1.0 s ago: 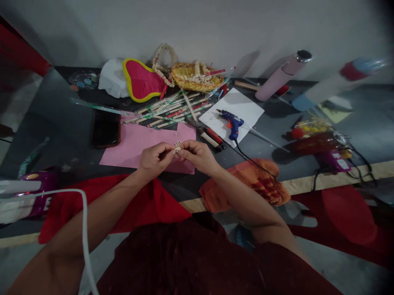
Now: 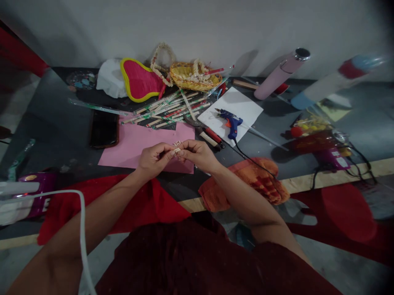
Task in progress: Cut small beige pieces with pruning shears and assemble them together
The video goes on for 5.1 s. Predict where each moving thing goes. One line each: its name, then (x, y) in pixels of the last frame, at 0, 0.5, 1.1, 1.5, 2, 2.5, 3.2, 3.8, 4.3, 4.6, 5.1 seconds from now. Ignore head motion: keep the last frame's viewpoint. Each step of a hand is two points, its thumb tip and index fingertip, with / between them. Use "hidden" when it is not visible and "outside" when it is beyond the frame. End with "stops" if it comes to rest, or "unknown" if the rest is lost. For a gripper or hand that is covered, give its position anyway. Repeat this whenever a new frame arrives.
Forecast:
pruning shears with red and black handles: (201, 129) (201, 129) (201, 129) (201, 129) (201, 129) (201, 129) (206, 115) (180, 135) (176, 136) stops
small beige stick piece: (174, 152) (174, 151) (174, 151) (175, 150) (175, 149) (169, 145) (166, 140) (156, 129) (156, 137) stops
left hand: (175, 152)/(176, 151) (175, 152)/(177, 152) (175, 152)/(177, 151) (175, 152)/(177, 151) (175, 153)/(177, 150) (170, 146)/(171, 144) (166, 142)/(167, 142) (154, 132)/(156, 132) (160, 136)/(161, 139) (161, 136)/(162, 141) (160, 138)/(161, 143)
right hand: (178, 153)/(178, 152) (178, 154)/(178, 152) (177, 153)/(178, 152) (177, 155)/(178, 153) (178, 154)/(178, 152) (187, 145)/(183, 145) (207, 126)/(209, 128) (194, 150)/(186, 139) (188, 152)/(183, 140) (190, 152)/(183, 141) (188, 150)/(184, 132)

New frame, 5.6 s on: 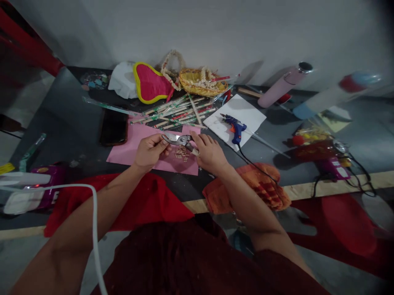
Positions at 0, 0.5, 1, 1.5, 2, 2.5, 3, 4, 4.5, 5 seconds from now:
pruning shears with red and black handles: (183, 141) (183, 143) (185, 141) (184, 142) (199, 131) (205, 131) stops
small beige stick piece: (166, 142) (166, 142) (167, 142) (167, 143) (172, 141) (167, 134) (168, 136) (180, 150) (182, 152) (183, 152)
left hand: (171, 140)/(169, 146) (171, 143)/(168, 148) (171, 142)/(172, 147) (172, 143)/(171, 148) (172, 141)/(175, 143) (168, 136)/(170, 136) (169, 138)/(171, 136) (182, 152)/(183, 150) (184, 155)/(184, 155) (186, 154)/(185, 157)
right hand: (197, 152)/(191, 132) (194, 152)/(188, 137) (196, 152)/(191, 133) (194, 151)/(188, 137) (200, 143)/(203, 125) (201, 143)/(206, 134) (202, 141)/(198, 135) (187, 152)/(185, 149) (188, 154)/(184, 148) (187, 154)/(184, 152)

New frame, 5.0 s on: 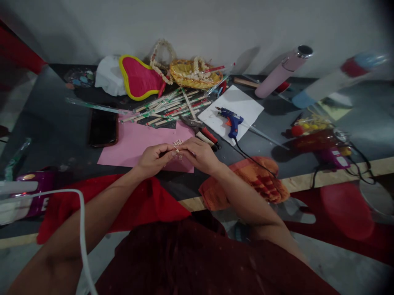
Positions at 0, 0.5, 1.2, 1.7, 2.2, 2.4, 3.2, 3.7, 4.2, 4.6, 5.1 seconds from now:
pruning shears with red and black handles: (198, 126) (198, 126) (198, 126) (198, 126) (198, 126) (198, 127) (214, 114) (204, 119) (182, 135) (179, 137) (177, 138)
small beige stick piece: (175, 150) (175, 150) (176, 148) (175, 149) (170, 145) (170, 141) (162, 135) (162, 134) (161, 133) (161, 138) (161, 140)
left hand: (179, 153)/(178, 156) (177, 153)/(178, 155) (174, 153)/(176, 148) (173, 153)/(176, 149) (171, 147)/(172, 145) (168, 142)/(169, 141) (162, 137)/(163, 136) (161, 136)/(162, 136) (162, 136)/(160, 134) (164, 138)/(163, 140) (163, 139)/(163, 143)
right hand: (179, 152)/(176, 151) (180, 153)/(177, 152) (180, 149)/(179, 151) (179, 150)/(178, 152) (182, 147)/(179, 146) (195, 136)/(195, 133) (206, 126)/(206, 123) (205, 142)/(206, 136) (196, 150)/(187, 140) (189, 151)/(184, 141) (185, 151)/(185, 135)

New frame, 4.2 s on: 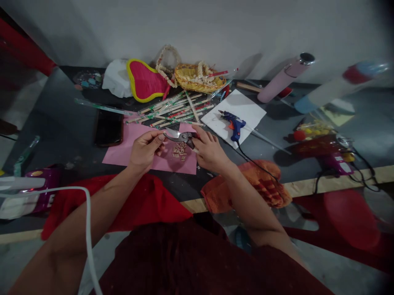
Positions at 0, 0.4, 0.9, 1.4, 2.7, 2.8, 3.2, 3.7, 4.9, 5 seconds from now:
pruning shears with red and black handles: (186, 137) (183, 139) (181, 139) (182, 141) stops
small beige stick piece: (166, 134) (166, 139) (165, 141) (166, 142) stops
left hand: (167, 137)/(165, 135) (169, 139)/(168, 141) (168, 140)/(167, 144) (168, 141)/(168, 145) (170, 144)/(170, 149) stops
right hand: (199, 152)/(190, 142) (192, 153)/(187, 143) (188, 153)/(188, 137) (191, 152)/(187, 138) (193, 151)/(187, 134) (193, 152)/(187, 133) (192, 152)/(186, 137) (194, 152)/(187, 133) (194, 152)/(186, 137) (194, 152)/(186, 139)

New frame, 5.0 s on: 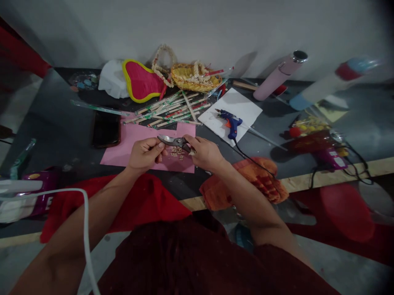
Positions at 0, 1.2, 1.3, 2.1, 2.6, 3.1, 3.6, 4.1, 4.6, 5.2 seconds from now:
pruning shears with red and black handles: (180, 143) (181, 142) (182, 141) (182, 148) (182, 143) (183, 144) (191, 139) (197, 130) (197, 134) (197, 134)
small beige stick piece: (164, 144) (165, 145) (166, 143) (164, 156) (166, 147) (165, 152) (151, 155) (172, 151) (177, 150) (171, 145)
left hand: (167, 143)/(167, 150) (169, 144)/(167, 150) (168, 144)/(167, 149) (167, 156)/(166, 163) (170, 147)/(168, 153) (170, 152)/(169, 157) (151, 157)/(151, 166) (174, 151)/(172, 150) (172, 152)/(177, 152) (168, 144)/(170, 142)
right hand: (191, 151)/(184, 138) (191, 151)/(183, 137) (192, 150)/(184, 136) (191, 153)/(181, 139) (192, 150)/(184, 134) (196, 150)/(184, 131) (199, 145)/(190, 126) (196, 138)/(198, 130) (178, 151)/(178, 157) (182, 147)/(180, 148)

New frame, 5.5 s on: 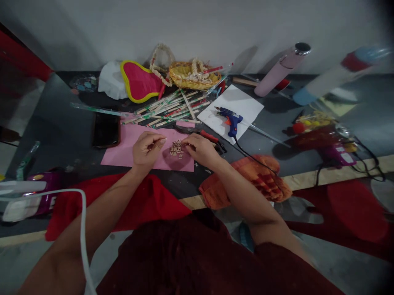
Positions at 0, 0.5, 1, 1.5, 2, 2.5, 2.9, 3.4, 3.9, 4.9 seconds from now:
small beige stick piece: (165, 139) (167, 142) (170, 146) (174, 149) (174, 151) (174, 150) (173, 150) (173, 150) (175, 148) (172, 147)
small beige stick piece: hidden (185, 143) (181, 144) (177, 149) (177, 151) (177, 151) (177, 151) (177, 150) (178, 148) (180, 147)
left hand: (164, 140)/(165, 139) (166, 142)/(168, 141) (171, 146)/(173, 145) (175, 150)/(176, 149) (177, 152)/(177, 152) (176, 152)/(177, 152) (175, 150)/(175, 152) (176, 151)/(176, 151) (175, 152)/(177, 147) (172, 148)/(174, 146)
right hand: (188, 145)/(181, 145) (190, 145)/(183, 143) (184, 146)/(180, 147) (180, 150)/(178, 150) (180, 151)/(178, 151) (180, 152)/(177, 151) (179, 153)/(173, 151) (178, 151)/(176, 151) (179, 147)/(181, 150) (182, 147)/(180, 148)

